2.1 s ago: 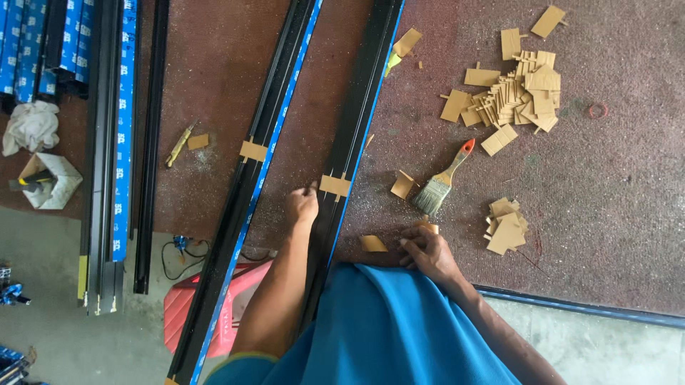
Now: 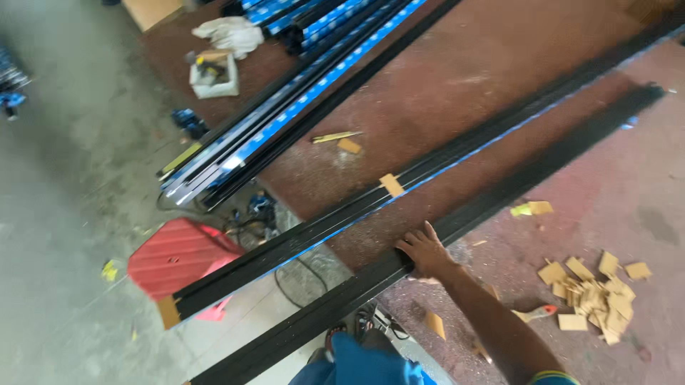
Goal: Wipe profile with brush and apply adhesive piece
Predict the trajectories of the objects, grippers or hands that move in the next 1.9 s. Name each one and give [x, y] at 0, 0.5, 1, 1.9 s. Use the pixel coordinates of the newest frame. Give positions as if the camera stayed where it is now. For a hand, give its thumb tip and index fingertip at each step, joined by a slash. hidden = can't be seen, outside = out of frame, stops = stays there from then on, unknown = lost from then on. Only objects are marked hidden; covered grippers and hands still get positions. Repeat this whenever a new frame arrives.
long black aluminium profile with blue film edge: [433, 240] [427, 242] [476, 186] [604, 269]
right hand: [411, 276]/[398, 245] [399, 269]/[385, 232] [437, 212]/[441, 131] outside

